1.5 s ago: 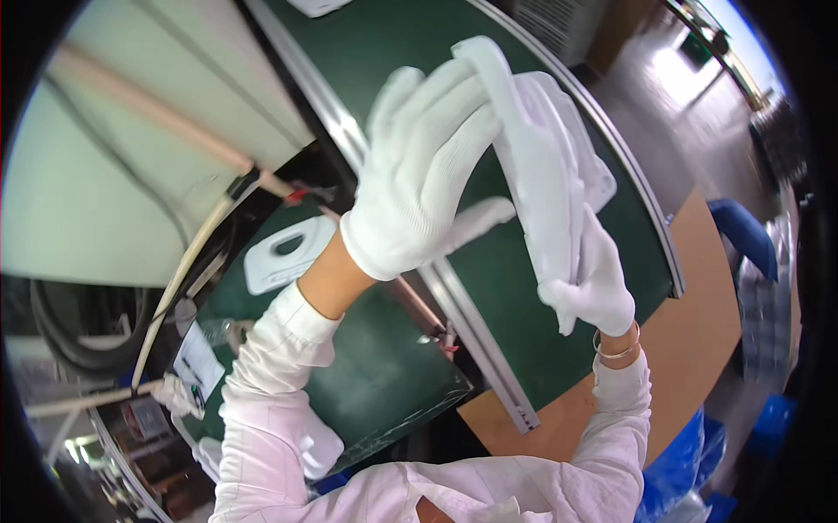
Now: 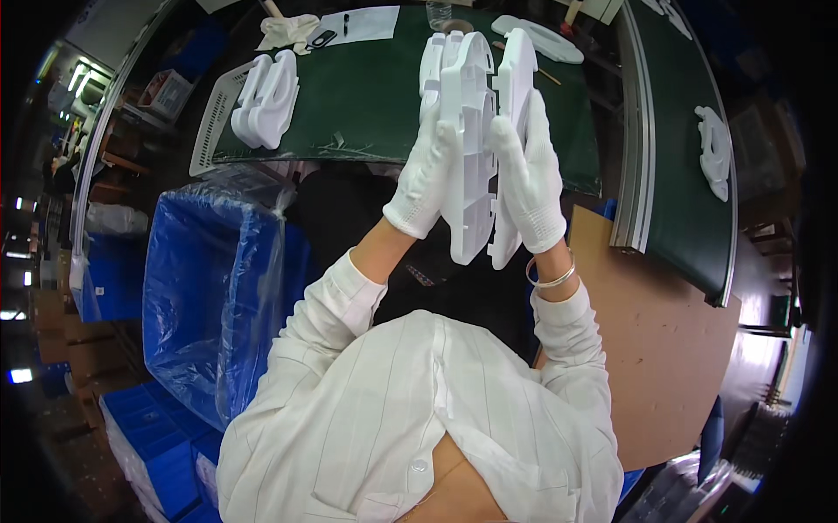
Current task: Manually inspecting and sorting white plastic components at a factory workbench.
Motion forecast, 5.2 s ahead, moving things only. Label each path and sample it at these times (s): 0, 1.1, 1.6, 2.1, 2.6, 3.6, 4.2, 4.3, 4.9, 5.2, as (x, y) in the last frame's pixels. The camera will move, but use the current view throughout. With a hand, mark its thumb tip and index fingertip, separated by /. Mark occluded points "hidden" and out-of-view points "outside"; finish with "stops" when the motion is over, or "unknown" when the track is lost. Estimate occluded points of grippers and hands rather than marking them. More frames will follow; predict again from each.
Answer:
white plastic handle housing: (487, 146) (466, 166) (464, 168) (463, 168) (461, 172) (487, 156) (448, 162) (442, 166) (431, 172) (425, 174)
left hand: (441, 122)/(454, 96) (437, 114)/(458, 109) (433, 117)/(456, 120) (433, 123)/(449, 120) (434, 125)/(453, 124) (461, 200)/(441, 165) (440, 193)/(429, 167) (432, 198)/(427, 173) (421, 210)/(420, 182) (415, 203)/(412, 179)
right hand: (498, 121)/(527, 100) (479, 112)/(497, 85) (474, 120)/(496, 94) (464, 127)/(489, 105) (464, 136)/(484, 110) (573, 104)/(529, 111) (502, 116)/(484, 126) (476, 140)/(469, 140) (464, 141)/(464, 125) (451, 174)/(451, 156)

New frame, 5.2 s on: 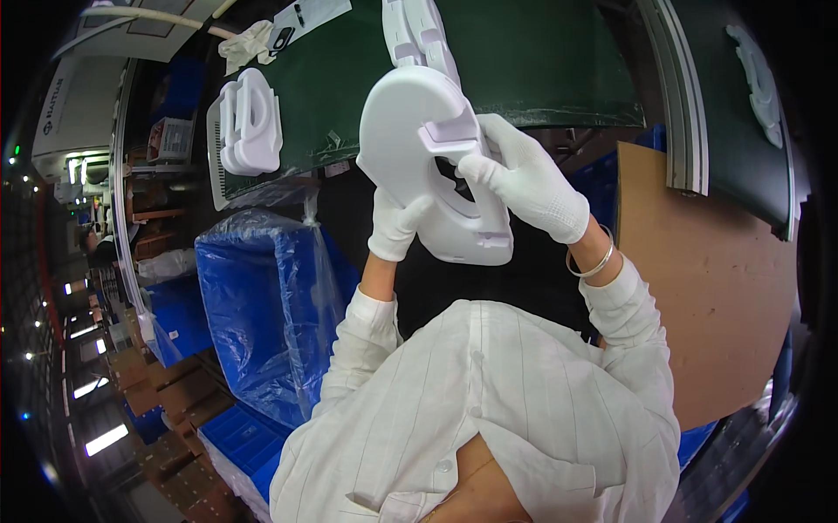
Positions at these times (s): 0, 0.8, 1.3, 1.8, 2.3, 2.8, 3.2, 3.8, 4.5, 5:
white plastic handle housing: (432, 163) (394, 151) (385, 163) (381, 205) (382, 212) (380, 214) (389, 210) (398, 207) (391, 184) (353, 119)
left hand: (432, 198)/(423, 165) (376, 177)/(388, 147) (341, 176)/(334, 172) (355, 183)/(366, 193) (372, 190)/(390, 200) (362, 197)/(391, 205) (354, 187)/(378, 195) (331, 186)/(363, 189) (323, 196)/(352, 185) (304, 136)/(331, 124)
right hand: (458, 163)/(454, 133) (449, 200)/(452, 161) (436, 215)/(452, 171) (455, 177)/(452, 161) (416, 233)/(416, 199) (411, 231)/(411, 203) (419, 228)/(420, 199) (459, 237)/(464, 220) (432, 239)/(430, 202) (365, 189)/(371, 171)

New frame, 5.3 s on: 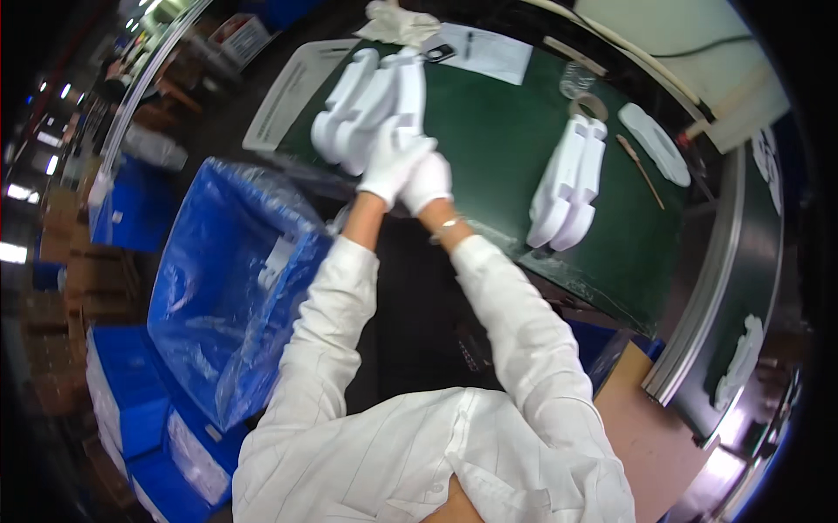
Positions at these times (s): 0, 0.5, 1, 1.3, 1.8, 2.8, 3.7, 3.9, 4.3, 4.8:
white plastic handle housing: (407, 102) (385, 117) (398, 113) (394, 121) stops
white ribbed plastic housing half: (740, 362) (740, 362) (741, 361) (761, 351) (591, 309) (549, 287) (563, 299) (545, 307) (562, 323) (563, 329)
white plastic housing cover: hidden hidden hidden hidden (583, 204) (570, 265) (583, 280) (619, 305) (569, 319) (597, 324)
left hand: (425, 147)/(407, 123) (396, 131)/(392, 100) (455, 135)/(461, 99) (486, 182)/(486, 145) (568, 275)/(593, 267) (558, 304)/(551, 258) (562, 329)/(555, 265) (552, 319)/(553, 276) (565, 342)/(570, 286) (555, 285)/(569, 277)
right hand: (395, 162)/(401, 164) (628, 312)/(630, 311) (734, 360)/(737, 360) (755, 362)/(759, 356) (630, 318)/(602, 291) (556, 299)/(562, 269) (563, 296)/(590, 266) (611, 315)/(641, 293) (583, 338)/(577, 309) (587, 338)/(619, 302)

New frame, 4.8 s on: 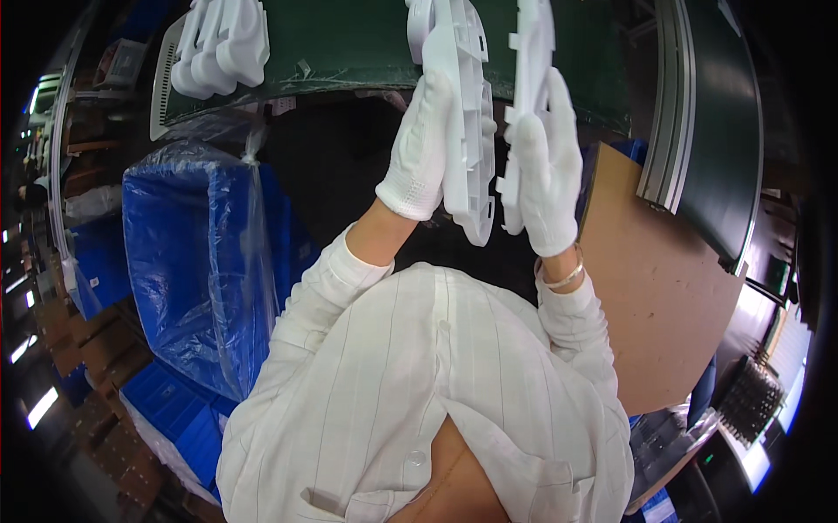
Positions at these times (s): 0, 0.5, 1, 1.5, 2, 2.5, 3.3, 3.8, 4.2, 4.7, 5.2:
white ribbed plastic housing half: (465, 120) (447, 128) (443, 113) (452, 110) (461, 134) (463, 135) (404, 136) (397, 127) (365, 115) (348, 107) (325, 107)
white plastic housing cover: (528, 111) (486, 124) (475, 107) hidden hidden hidden hidden hidden hidden hidden hidden
left hand: (428, 72)/(467, 73) (408, 71)/(452, 60) (405, 74)/(445, 59) (455, 98)/(440, 79) (441, 171)/(419, 95) (466, 177)/(436, 102) (390, 144)/(393, 105) (368, 117)/(375, 82) (302, 109)/(339, 72) (269, 101)/(309, 67) (250, 118)/(283, 72)
right hand: (515, 127)/(551, 83) (474, 131)/(496, 85) (450, 156)/(457, 110) (462, 154)/(455, 125) (576, 55)/(516, 52) (569, 48)/(538, 84) (449, 150)/(440, 115) (433, 146)/(441, 104) (428, 180)/(436, 156) (417, 177)/(427, 146) (412, 179)/(429, 149)

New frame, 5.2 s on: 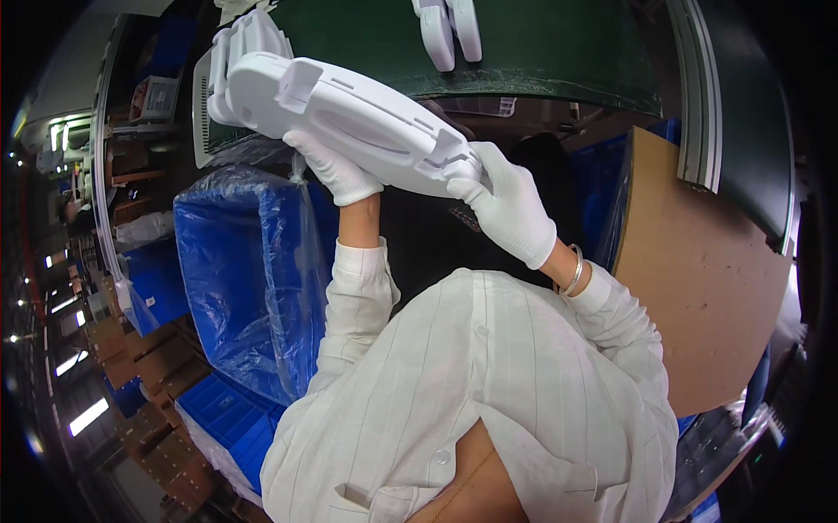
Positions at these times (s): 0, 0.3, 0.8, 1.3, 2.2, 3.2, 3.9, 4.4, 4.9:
white ribbed plastic housing half: (356, 124) (387, 126) (404, 136) (407, 172) (423, 165) (414, 146) (396, 142) (445, 73) (418, 120)
left hand: (287, 142)/(313, 96) (313, 146)/(347, 107) (297, 174)/(320, 137) (309, 141)/(388, 148) (308, 159)/(408, 156) (381, 118)/(396, 114) (314, 127)/(323, 111) (407, 128)/(418, 128) (324, 92)/(344, 83)
right hand: (448, 185)/(462, 153) (439, 177)/(468, 133) (440, 180)/(454, 135) (423, 208)/(422, 159) (438, 191)/(441, 151) (453, 187)/(469, 133) (444, 161)/(467, 142) (511, 122)/(498, 124) (504, 158)/(497, 153)

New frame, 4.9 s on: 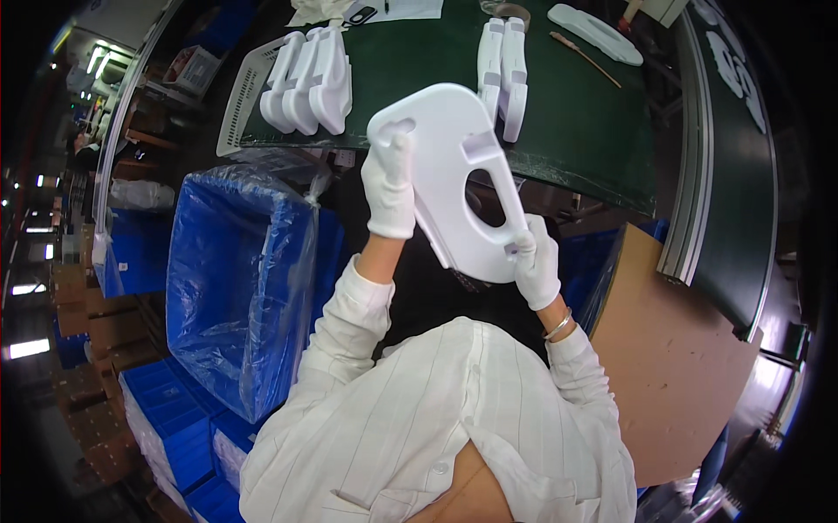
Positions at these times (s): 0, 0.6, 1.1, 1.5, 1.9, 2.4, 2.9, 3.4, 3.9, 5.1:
white ribbed plastic housing half: (452, 180) (572, 221) (536, 68) (528, 80) (532, 41) stops
white flat plastic housing cover: hidden (727, 66) (727, 66) (727, 66) (727, 66) (728, 61) hidden (736, 47) hidden (603, 116)
white ribbed plastic housing half: hidden hidden hidden hidden hidden hidden hidden hidden (737, 47) (581, 165)
left hand: (393, 133)/(403, 129) (552, 274)/(571, 266) (501, 114)/(463, 82) (489, 97)/(454, 68) (605, 84)/(604, 73) (639, 110)/(631, 104) (619, 118)/(614, 103) (619, 119)/(613, 105) (617, 118)/(613, 103) (527, 119)/(574, 69)
right hand: (519, 231)/(511, 226) (623, 255)/(598, 234) (537, 99)/(554, 92) (558, 92)/(568, 94) (701, 130)/(697, 136) (714, 75)/(725, 76) (733, 50)/(742, 52) (727, 49)/(734, 48) unknown

